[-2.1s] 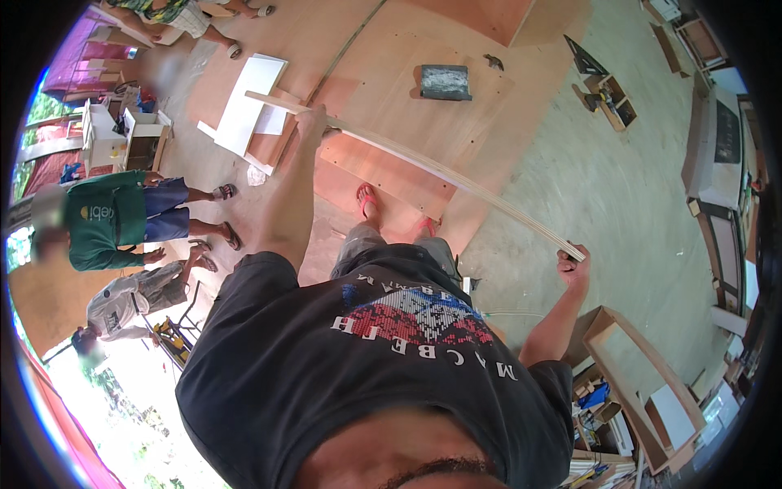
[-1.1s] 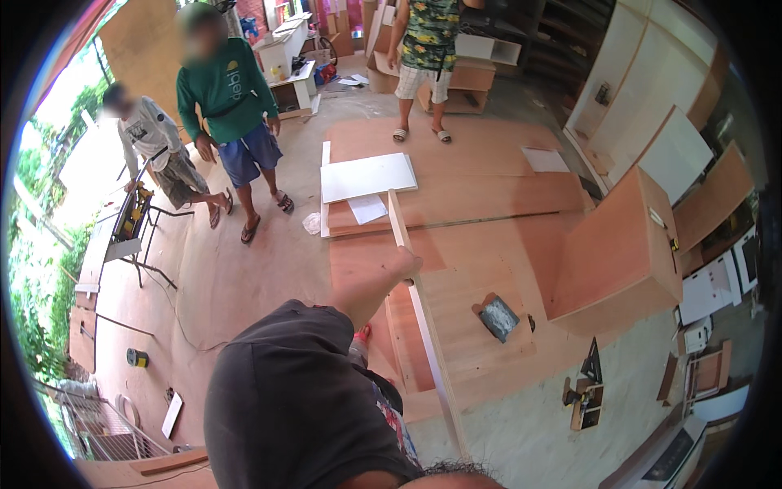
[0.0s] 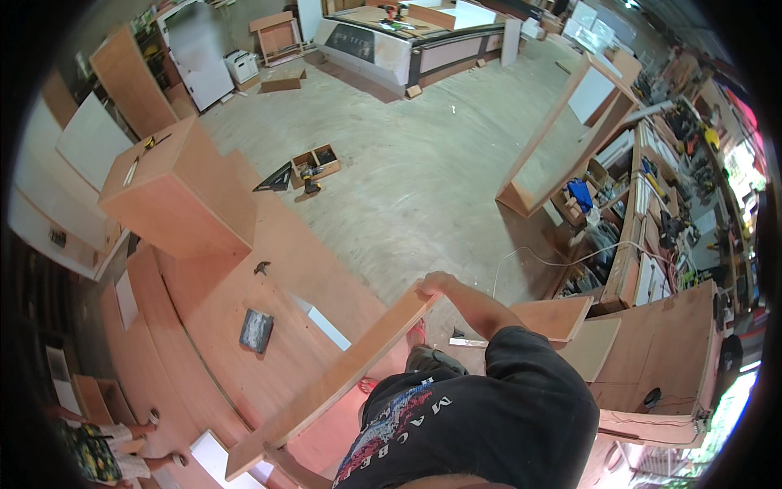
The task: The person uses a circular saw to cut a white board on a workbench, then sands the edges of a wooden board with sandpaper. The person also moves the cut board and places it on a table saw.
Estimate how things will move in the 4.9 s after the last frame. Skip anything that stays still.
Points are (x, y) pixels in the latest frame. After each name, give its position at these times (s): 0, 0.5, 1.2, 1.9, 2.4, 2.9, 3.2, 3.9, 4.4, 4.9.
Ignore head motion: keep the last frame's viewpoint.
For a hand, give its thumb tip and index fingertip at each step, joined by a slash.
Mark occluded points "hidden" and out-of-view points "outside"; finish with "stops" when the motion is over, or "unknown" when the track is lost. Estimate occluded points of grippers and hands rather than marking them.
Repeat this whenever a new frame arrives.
long plywood board with one white face: (336, 381) (362, 301) (386, 179) (447, 32) (473, 35) (493, 45) (496, 41) (484, 18) (476, 7) (466, 6)
left hand: (260, 437)/(257, 433) (256, 416)/(248, 412) (283, 211)/(276, 223) (432, 32)/(424, 42) (475, 24)/(466, 27) (476, 43)/(474, 42) (479, 40)/(483, 35) (473, 17)/(479, 14) (472, 4)/(476, 2) (461, 2)/(466, 1)
right hand: (420, 293)/(426, 291) (439, 214)/(448, 221) (500, 154)/(498, 166) (470, 85)/(471, 89) (472, 52)/(461, 57) (511, 48)/(499, 48) (504, 42)/(499, 41) (489, 21)/(484, 18) (480, 7)/(475, 5) (474, 8)/(467, 8)

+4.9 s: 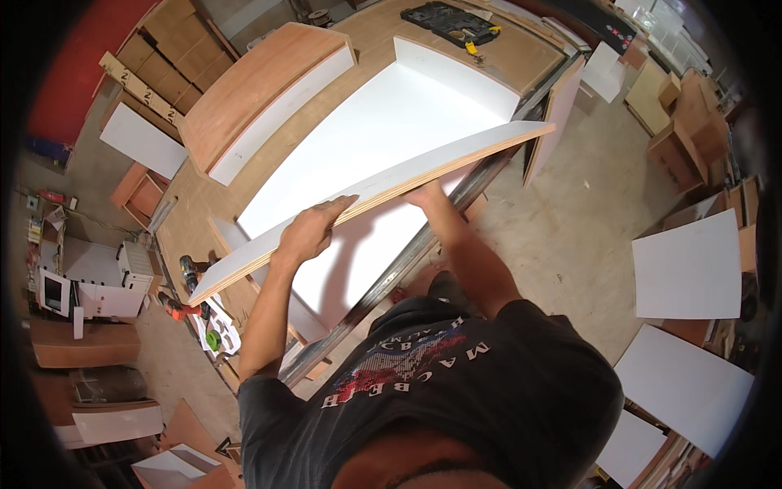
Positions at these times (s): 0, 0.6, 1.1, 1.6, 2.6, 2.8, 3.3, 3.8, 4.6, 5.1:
long plywood board with one white face: (364, 196) (383, 190) (406, 200) (417, 219) (428, 228) (421, 239) (407, 254) (409, 261) (432, 216) (431, 208)
left hand: (318, 231)/(349, 195) (341, 216)/(361, 193) (373, 244)/(381, 219) (380, 253)/(373, 246) (392, 263)/(386, 247) (392, 263)/(386, 249) (327, 340)/(303, 327) (320, 362)/(313, 348) (305, 389)/(301, 373) (298, 378)/(298, 367)
right hand: (414, 149)/(388, 150) (412, 167)/(399, 176) (473, 139)/(469, 151) (503, 106)/(514, 115) (520, 108)/(521, 110) (511, 97)/(516, 105) (528, 97)/(519, 85) (536, 99)/(520, 96) (529, 107)/(512, 107) (515, 110)/(504, 108)

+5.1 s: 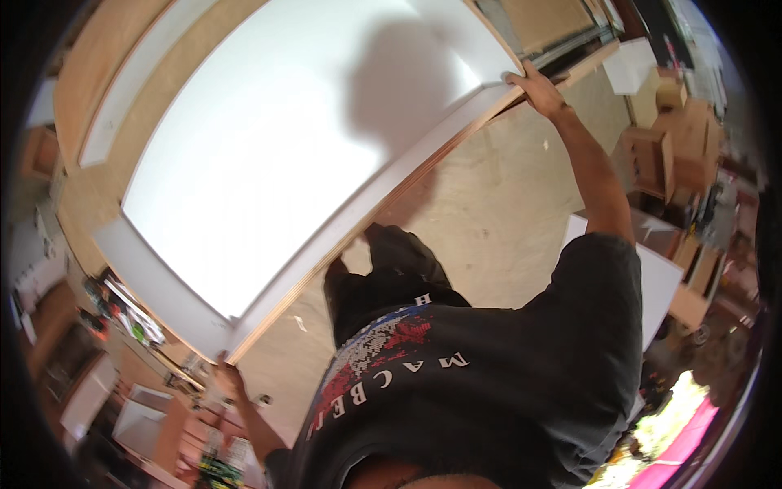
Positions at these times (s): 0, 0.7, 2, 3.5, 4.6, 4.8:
long plywood board with one white face: (360, 208) (336, 167) (324, 169) (323, 183) (335, 183) (335, 178)
left hand: (225, 363)/(222, 352) (224, 344)/(215, 340) (430, 139)/(409, 135) (432, 142)/(413, 140) (438, 141)/(423, 122) (449, 143)/(434, 120)
right hand: (522, 88)/(508, 78) (482, 141)/(490, 129) (466, 89)/(450, 93) (461, 94)/(457, 99) (465, 96)/(459, 94) (486, 99)/(477, 100)

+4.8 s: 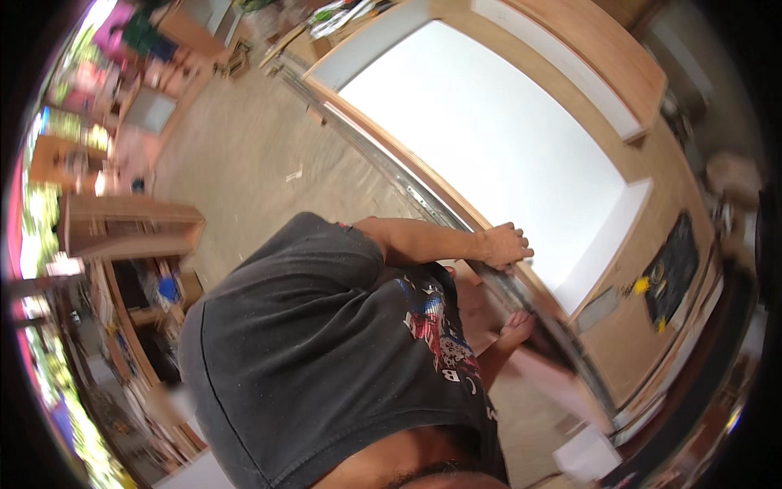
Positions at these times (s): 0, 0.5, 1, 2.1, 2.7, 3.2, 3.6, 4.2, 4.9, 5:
long plywood board with one white face: (446, 198) (440, 170) (440, 170) (423, 181) (416, 168) (415, 159) (409, 157) (397, 157) (383, 142) (381, 149)
left hand: (508, 268)/(525, 252) (363, 187)/(362, 179) (311, 163)/(309, 161) (333, 125)/(334, 121) (334, 122)/(335, 118) (336, 121)/(338, 122) (338, 124)/(338, 123) (338, 121)/(339, 122) (333, 126)/(336, 127) (336, 128)/(340, 127)
right hand: (534, 316)/(530, 311) (517, 231)/(514, 238) (366, 119)/(381, 102) (353, 132)/(363, 126) (351, 129)/(362, 122) (352, 127)/(362, 123) (354, 128)/(364, 124) (353, 130)/(364, 124) (341, 128)/(356, 117) (344, 132)/(361, 120)

